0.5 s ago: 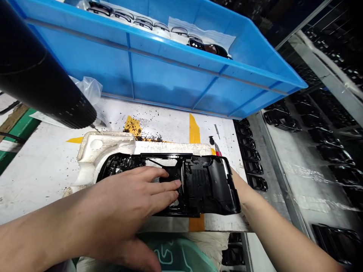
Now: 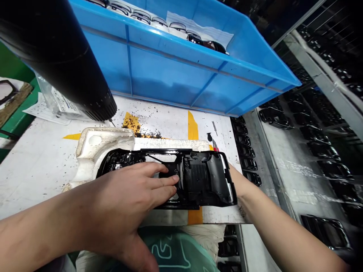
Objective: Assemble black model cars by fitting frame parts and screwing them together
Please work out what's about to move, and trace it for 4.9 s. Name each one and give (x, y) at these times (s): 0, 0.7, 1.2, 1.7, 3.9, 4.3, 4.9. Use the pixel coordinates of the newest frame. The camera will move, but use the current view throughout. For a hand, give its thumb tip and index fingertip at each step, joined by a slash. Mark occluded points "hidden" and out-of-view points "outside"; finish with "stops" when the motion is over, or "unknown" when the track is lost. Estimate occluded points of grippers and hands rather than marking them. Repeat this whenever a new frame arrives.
black model car body: (169, 178) (158, 170) (156, 170) (157, 169) hidden (154, 168) (153, 167)
black electric screwdriver: (62, 53) (62, 53) (62, 53) (62, 53) (243, 129) (240, 140) (260, 135)
left hand: outside/(180, 189) (154, 194)/(164, 190) (159, 193)/(163, 186) (157, 195)/(160, 190) unknown
right hand: (199, 178)/(196, 172) (199, 145)/(196, 142) (143, 134)/(142, 137) unknown

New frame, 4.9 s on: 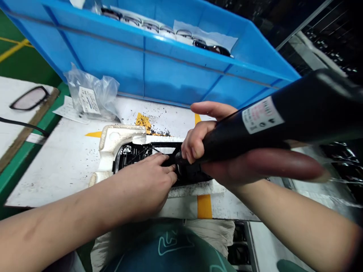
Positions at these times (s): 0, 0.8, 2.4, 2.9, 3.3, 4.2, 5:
black model car body: (166, 163) hidden (174, 170) (173, 166) (171, 165) (171, 164) (207, 184)
black electric screwdriver: (267, 125) (222, 57) hidden (285, 140) (273, 142) (259, 144) hidden

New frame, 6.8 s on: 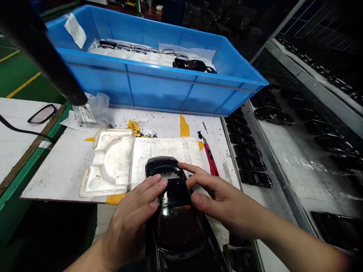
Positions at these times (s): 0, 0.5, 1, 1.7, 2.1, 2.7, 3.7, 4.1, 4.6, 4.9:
black model car body: (176, 216) (175, 169) (170, 166) (168, 163) (168, 166) (168, 164) (167, 163) (170, 168) stops
left hand: (160, 224)/(164, 206) (161, 202)/(153, 167) (178, 175)/(163, 152) (177, 170)/(166, 152) (179, 171)/(165, 151) (173, 170)/(166, 153) (173, 170)/(164, 151) (163, 165)/(162, 149) (158, 163)/(159, 150) (155, 162)/(160, 152)
right hand: (186, 196)/(186, 197) (182, 169)/(187, 174) (175, 168)/(178, 150) (170, 173)/(175, 164) (169, 174)/(170, 160) (172, 175)/(171, 163) (169, 176)/(169, 162) (182, 176)/(172, 155) (182, 175)/(185, 173) (180, 188)/(183, 197)

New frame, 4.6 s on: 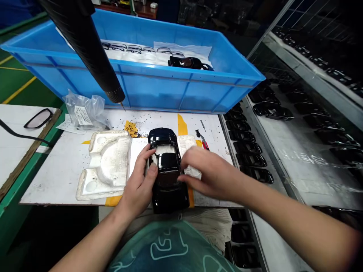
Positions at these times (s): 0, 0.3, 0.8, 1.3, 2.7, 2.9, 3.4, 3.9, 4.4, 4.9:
left hand: (155, 164)/(156, 150) (151, 163)/(157, 152) (152, 164)/(160, 153) (152, 166)/(160, 154) (183, 172)/(165, 152) (182, 168)/(167, 154) (183, 172)/(165, 153) (175, 170)/(165, 153) (179, 171)/(164, 151) (180, 172)/(164, 151)
right hand: (180, 175)/(182, 173) (178, 188)/(182, 197) (177, 193)/(183, 200) (179, 193)/(186, 203) (177, 169)/(172, 158) (179, 169)/(170, 159) (176, 172)/(162, 156) (176, 171)/(166, 159) (171, 173)/(163, 157) (171, 174)/(164, 157)

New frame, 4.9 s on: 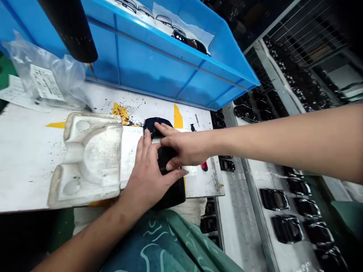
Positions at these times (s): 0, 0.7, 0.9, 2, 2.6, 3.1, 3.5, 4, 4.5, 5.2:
black model car body: (164, 160) (161, 157) (163, 161) (168, 165) (167, 166) (168, 167) (166, 165) (166, 165) (170, 167) (166, 164)
left hand: (179, 168)/(162, 145) (181, 166)/(152, 129) (181, 169)/(154, 135) (148, 158)/(155, 157) (146, 158)/(155, 157) (147, 157)/(155, 158) (150, 157)/(156, 158) (160, 162)/(157, 164) (155, 160)/(157, 163) (167, 171)/(155, 164)
right hand: (169, 170)/(160, 150) (163, 174)/(155, 154) (165, 173)/(154, 149) (181, 191)/(176, 193) (184, 198)/(181, 197) (192, 184)/(187, 185) (180, 191)/(180, 191) (184, 187)/(180, 189) (195, 181)/(191, 182) (181, 189)/(179, 192)

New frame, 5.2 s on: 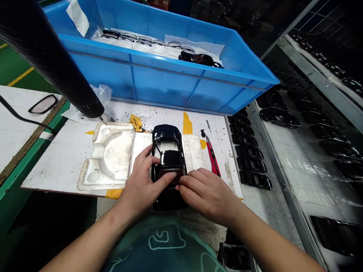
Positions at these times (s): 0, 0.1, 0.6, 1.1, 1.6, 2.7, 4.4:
black model car body: (169, 165) (168, 165) (168, 165) (169, 166) (172, 168) (174, 169) (182, 166)
left hand: (170, 172)/(160, 165) (170, 171)/(161, 165) (158, 161)/(163, 164) (161, 163)/(162, 166) (163, 163)/(162, 165) (164, 199)/(158, 170) (186, 205)/(181, 164)
right hand: (182, 189)/(182, 193) (182, 191)/(182, 193) (181, 205)/(176, 188) (168, 224)/(172, 171) (179, 228)/(186, 170) (189, 249)/(195, 185) (215, 209)/(212, 219)

